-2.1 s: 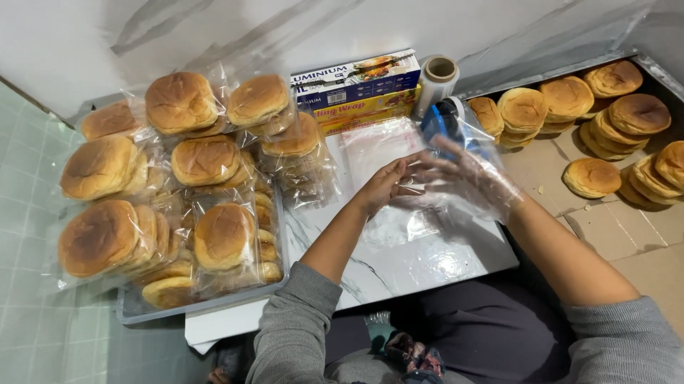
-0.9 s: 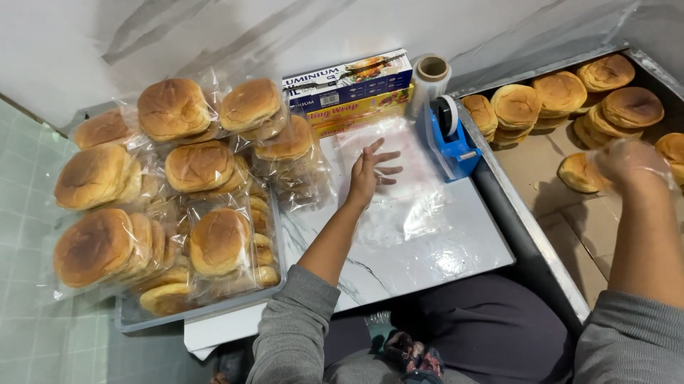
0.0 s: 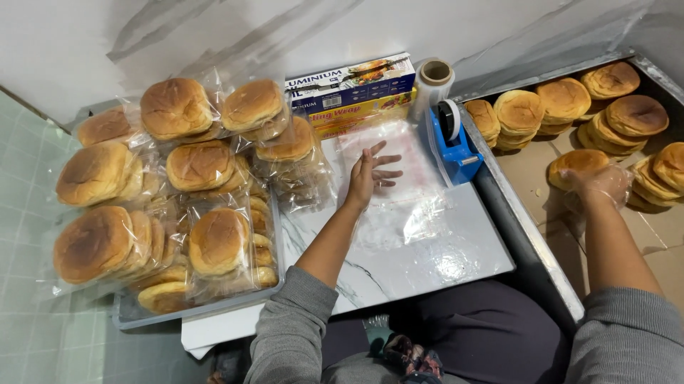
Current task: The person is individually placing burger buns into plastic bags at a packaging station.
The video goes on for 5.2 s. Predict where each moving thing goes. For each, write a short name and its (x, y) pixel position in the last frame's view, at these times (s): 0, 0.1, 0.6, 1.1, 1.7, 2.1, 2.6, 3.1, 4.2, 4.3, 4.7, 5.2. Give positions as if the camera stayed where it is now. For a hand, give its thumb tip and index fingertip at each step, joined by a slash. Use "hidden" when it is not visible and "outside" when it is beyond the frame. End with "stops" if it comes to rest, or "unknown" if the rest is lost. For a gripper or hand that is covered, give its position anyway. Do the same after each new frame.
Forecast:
golden burger bun: (577, 169) (562, 163) (479, 116) (439, 165) (421, 174) (412, 172) (405, 169) (385, 155) (420, 197) (419, 197) (404, 168) (403, 179)
clear plastic bag: (404, 165) (403, 165) (403, 165) (418, 171) (426, 176) (427, 173) (424, 170) (403, 150) (421, 187) (420, 187) (407, 168) (408, 175)
left hand: (365, 149)/(384, 141) (365, 149)/(384, 141) (364, 147)/(385, 143) (404, 165)/(399, 149) (415, 193)/(406, 153) (412, 184)/(403, 149) (409, 176)/(403, 160) (388, 159)/(379, 148) (394, 160)/(396, 162) (389, 156)/(395, 159) (376, 147)/(383, 153) (371, 152)/(383, 154)
right hand: (561, 167)/(608, 173) (554, 162)/(589, 157) (483, 128)/(498, 98) (443, 167)/(447, 148) (426, 182)/(429, 163) (428, 181)/(431, 165) (433, 177)/(430, 162) (455, 154)/(461, 154) (437, 166)/(436, 156) (444, 163)/(444, 153) (439, 162)/(438, 156) (449, 171)/(447, 177)

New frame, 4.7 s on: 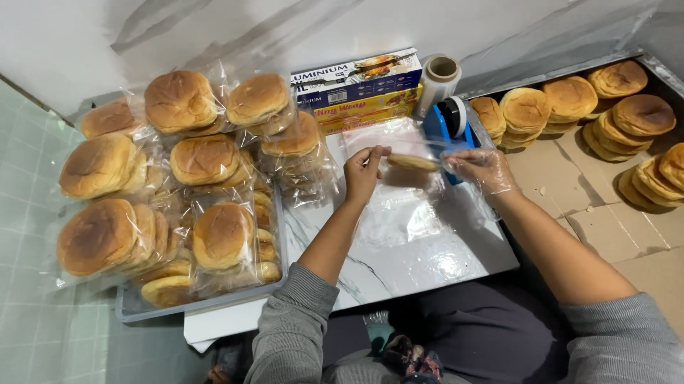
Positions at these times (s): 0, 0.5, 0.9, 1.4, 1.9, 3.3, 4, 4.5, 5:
golden burger bun: (411, 166) (411, 177) (419, 189) (423, 191) (420, 188) (416, 194) (424, 187) (405, 146) (308, 81)
clear plastic bag: (413, 166) (413, 173) (421, 189) (425, 191) (420, 191) (418, 194) (425, 187) (405, 146) (309, 85)
left hand: (381, 144)/(388, 150) (376, 150)/(388, 152) (384, 151)/(387, 156) (408, 196)/(408, 175) (406, 189)/(401, 167) (421, 202)/(421, 172) (421, 191)/(422, 165) (403, 156)/(376, 128) (298, 92)/(210, 53)
right hand: (445, 161)/(444, 155) (455, 170)/(453, 176) (454, 197)/(453, 204) (465, 199)/(465, 205) (424, 210)/(414, 198) (446, 167)/(453, 135) (464, 150)/(477, 127) (430, 199)/(426, 177) (413, 211)/(410, 198)

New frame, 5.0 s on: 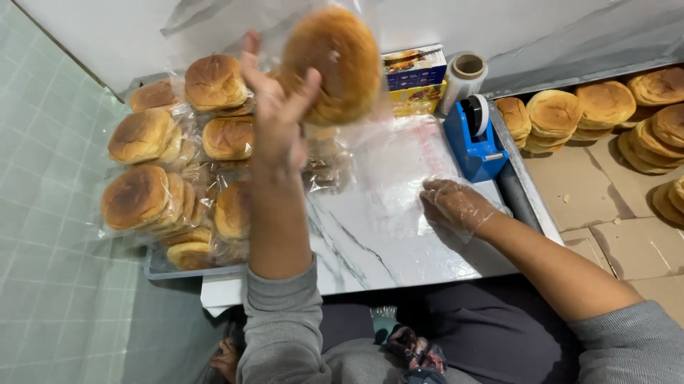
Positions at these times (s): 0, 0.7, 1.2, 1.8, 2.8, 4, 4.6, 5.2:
golden burger bun: (330, 66) (279, 70) stops
clear plastic bag: (330, 69) (282, 68) stops
clear plastic bag: (398, 183) (398, 183) (398, 183) (398, 183) (417, 172) (428, 153) (431, 160) (427, 171)
left hand: (317, 72)/(244, 35) (270, 58)/(256, 43) (327, 47)/(306, 27) (421, 192)/(417, 153) (433, 207)/(432, 161) (415, 160)/(414, 140) (428, 174)/(428, 155) (423, 163)/(411, 165)
right hand: (427, 206)/(425, 194) (428, 215)/(419, 193) (425, 210)/(420, 194) (441, 214)/(447, 186) (460, 179)/(464, 175) (492, 148)/(514, 132) (463, 171)/(467, 165) (473, 161)/(460, 166)

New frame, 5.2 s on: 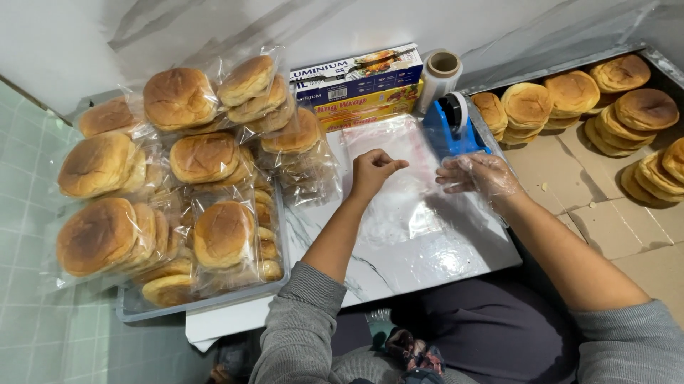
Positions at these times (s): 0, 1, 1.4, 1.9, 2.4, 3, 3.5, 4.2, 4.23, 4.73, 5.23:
clear plastic bag: (419, 176) (431, 183) (439, 184) (456, 190) (456, 190) (442, 195) (443, 192) (432, 172) (433, 172) (439, 172) (428, 160)
left hand: (406, 163)/(394, 165) (412, 180)/(421, 162) (417, 179)/(421, 155) (424, 197)/(430, 161) (424, 196)/(431, 158) (411, 156)/(432, 156) (421, 169)/(426, 155) (393, 147)/(408, 139) (394, 148)/(409, 139) (402, 151)/(414, 144) (388, 145)/(391, 133)
right hand: (459, 158)/(445, 164) (458, 174)/(433, 153) (454, 186)/(430, 150) (453, 174)/(445, 130) (468, 163)/(425, 149) (440, 179)/(411, 161) (435, 191)/(425, 141) (473, 175)/(449, 152) (474, 179)/(446, 152) (478, 171)/(449, 148) (489, 151)/(497, 126)

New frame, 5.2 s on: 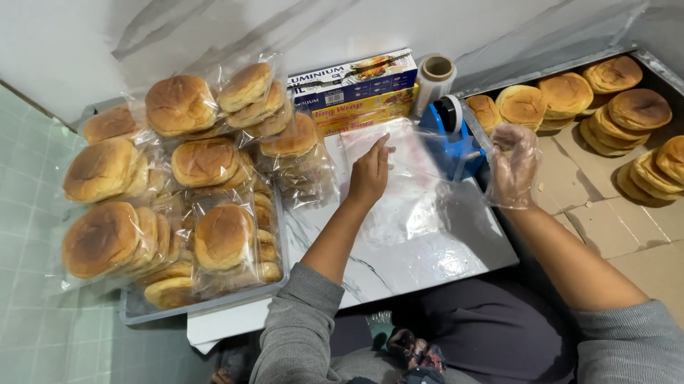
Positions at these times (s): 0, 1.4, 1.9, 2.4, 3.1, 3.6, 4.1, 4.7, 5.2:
clear plastic bag: (422, 160) (398, 164) (395, 161) (400, 165) (403, 165) (408, 172) (403, 174) (400, 159) (404, 162)
golden burger bun: (673, 159) hidden hidden (655, 111) (463, 136) (451, 152) (470, 160) (474, 150) (456, 154)
left hand: (385, 147)/(388, 136) (361, 144)/(376, 139) (357, 145)/(373, 139) (365, 144)/(380, 140) (369, 144)/(377, 140) (378, 145)/(381, 140) (379, 149)/(373, 142) (377, 149)/(367, 134) (387, 151)/(372, 135)

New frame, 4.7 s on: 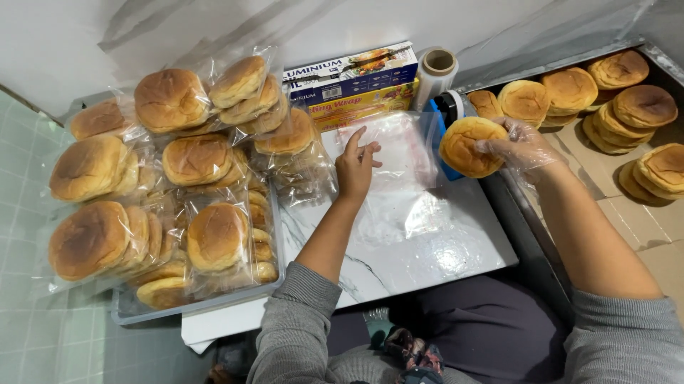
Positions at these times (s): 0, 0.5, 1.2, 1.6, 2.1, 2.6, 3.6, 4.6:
clear plastic bag: (398, 155) (401, 158) (410, 161) (416, 159) (427, 168) (427, 161) (432, 163) (420, 158)
golden burger bun: (473, 147) (455, 152) (443, 147) (439, 152) (431, 166) (423, 156) (416, 161) (406, 158)
left hand: (374, 144)/(364, 129) (385, 147)/(370, 130) (401, 161)/(399, 136) (404, 176)/(403, 140) (408, 176)/(402, 141) (409, 182)/(397, 140) (411, 170)/(407, 152) (405, 164)/(400, 152)
right hand: (477, 147)/(479, 127) (458, 155)/(459, 133) (446, 156)/(453, 134) (451, 161)/(453, 140) (441, 174)/(442, 154) (440, 173)/(443, 155) (436, 171)/(436, 158) (447, 148)/(441, 151)

